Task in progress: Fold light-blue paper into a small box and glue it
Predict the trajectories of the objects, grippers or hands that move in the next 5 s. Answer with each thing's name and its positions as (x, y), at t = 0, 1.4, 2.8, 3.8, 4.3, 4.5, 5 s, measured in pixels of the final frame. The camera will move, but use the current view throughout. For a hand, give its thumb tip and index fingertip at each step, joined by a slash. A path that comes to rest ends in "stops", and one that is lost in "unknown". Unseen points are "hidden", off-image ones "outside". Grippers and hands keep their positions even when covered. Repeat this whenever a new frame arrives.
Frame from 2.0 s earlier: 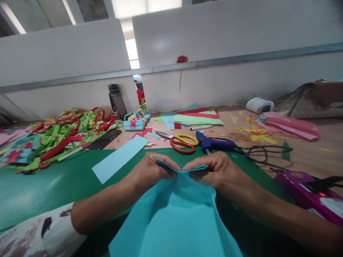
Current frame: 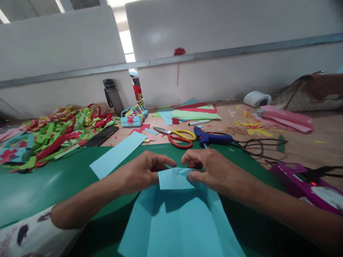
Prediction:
creased light-blue paper sheet (box): (180, 216) (178, 222) (178, 225) (181, 208) (183, 211) (185, 211) (186, 210)
left hand: (178, 178)/(182, 170) (169, 184)/(178, 189) (161, 175)/(158, 184) (169, 166)/(165, 173) (177, 165)/(173, 174) (177, 164)/(172, 173) (177, 167)/(178, 173)
right hand: (193, 176)/(185, 170) (172, 174)/(189, 183) (178, 176)/(183, 183) (191, 168)/(191, 170) (190, 171)/(189, 170) (194, 175)/(187, 169) (202, 170)/(193, 174)

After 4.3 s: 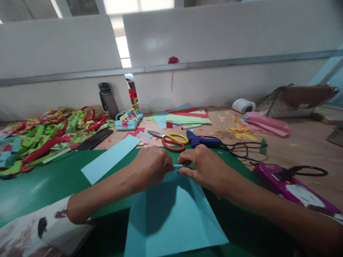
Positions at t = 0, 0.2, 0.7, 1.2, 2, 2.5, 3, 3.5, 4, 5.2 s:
creased light-blue paper sheet (box): (174, 211) (175, 211) (176, 210) (175, 210) (177, 211) (176, 211) (178, 209) (175, 212) (178, 215) (172, 219)
left hand: (169, 167)/(164, 176) (169, 165)/(164, 174) (169, 169)/(169, 175) (170, 170)/(180, 164) (173, 168)/(184, 176) (174, 170)/(183, 178) (165, 166)/(165, 175) (159, 172)/(160, 178) (161, 171)/(165, 179) (163, 173)/(167, 180)
right hand: (181, 173)/(180, 172) (184, 176)/(178, 171) (192, 171)/(183, 175) (193, 167)/(187, 170) (194, 169)/(186, 172) (190, 169)/(186, 175) (191, 168)/(189, 173) (196, 173)/(188, 177) (185, 170)/(183, 178) (183, 174)/(182, 178)

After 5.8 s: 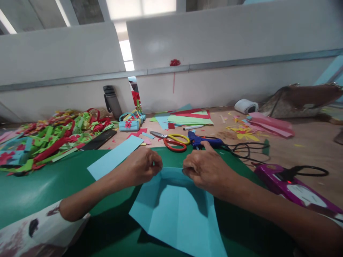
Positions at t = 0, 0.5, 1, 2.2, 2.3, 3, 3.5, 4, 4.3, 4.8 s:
creased light-blue paper sheet (box): (179, 209) (166, 199) (168, 181) (159, 183) (158, 184) (158, 183) stops
left hand: (157, 168)/(159, 175) (161, 164)/(161, 163) (177, 180)/(174, 191) (151, 154)/(162, 198) (155, 161)/(162, 204) (165, 207)/(167, 214) (163, 207)/(165, 210) (163, 205)/(161, 209) (162, 205)/(161, 207) (162, 206)/(163, 206)
right hand: (191, 170)/(193, 180) (186, 166)/(184, 172) (185, 171)/(179, 180) (182, 199)/(186, 211) (182, 202)/(183, 214) (181, 210)/(187, 212) (181, 209)/(185, 218) (181, 210)/(181, 213) (182, 213)/(179, 214) (184, 209)/(181, 210)

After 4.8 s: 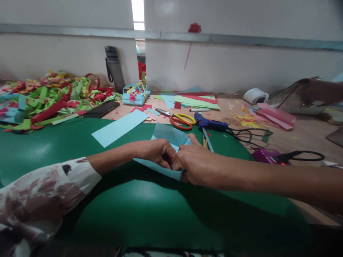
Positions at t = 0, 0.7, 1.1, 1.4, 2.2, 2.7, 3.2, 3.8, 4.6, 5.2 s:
creased light-blue paper sheet (box): (166, 151) (172, 136) (171, 136) (172, 138) (174, 141) (176, 121) (182, 123) (182, 127) stops
left hand: (170, 172)/(171, 172) (170, 168)/(166, 160) (156, 156)/(160, 161) (158, 162)/(163, 162) (170, 164)/(170, 167) (167, 124)/(167, 121) (170, 133)/(175, 126) (171, 136)/(178, 127) (171, 139)/(188, 130) (174, 139)/(187, 132)
right hand: (192, 175)/(192, 175) (185, 157)/(181, 163) (180, 159)/(179, 163) (175, 160)/(177, 164) (180, 162)/(184, 168) (178, 132)/(187, 142) (178, 136)/(178, 146) (174, 137)/(169, 143) (176, 138)/(173, 145) (178, 136)/(181, 142)

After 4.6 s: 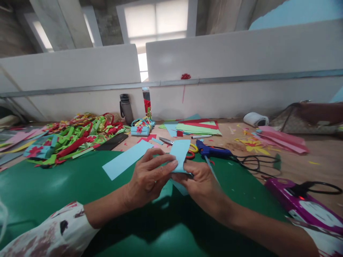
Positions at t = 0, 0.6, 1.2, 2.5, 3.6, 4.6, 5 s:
left hand: (169, 172)/(180, 164) (170, 172)/(179, 166) (167, 172)/(175, 164) (169, 165)/(170, 162) (170, 167)/(170, 166) (170, 173)/(172, 178) (167, 168)/(169, 174)
right hand: (170, 172)/(169, 178) (173, 170)/(176, 175) (174, 170)/(176, 174) (181, 158)/(180, 166) (182, 161)/(182, 170) (180, 166)/(176, 173) (188, 159)/(184, 169)

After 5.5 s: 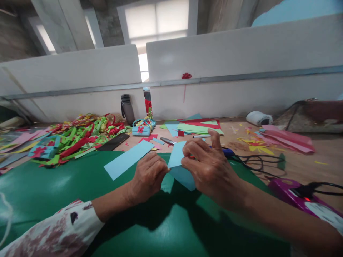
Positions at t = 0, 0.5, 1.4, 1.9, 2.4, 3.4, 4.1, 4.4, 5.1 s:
creased light-blue paper sheet (box): (180, 164) (178, 164) (179, 164) (181, 168) (180, 175) stops
left hand: (167, 168)/(167, 174) (172, 172)/(173, 171) (157, 160)/(155, 163) (174, 191)/(183, 179) (172, 194)/(179, 200) (170, 189)/(176, 193) (170, 192)/(177, 198) (170, 193)/(176, 198) (170, 195)/(175, 201)
right hand: (191, 157)/(188, 170) (185, 160)/(183, 171) (196, 166)/(188, 164) (194, 171)/(191, 178) (197, 199)/(192, 199) (193, 199)/(197, 204) (193, 201)/(197, 205) (194, 205)/(197, 207) (194, 204)/(194, 209)

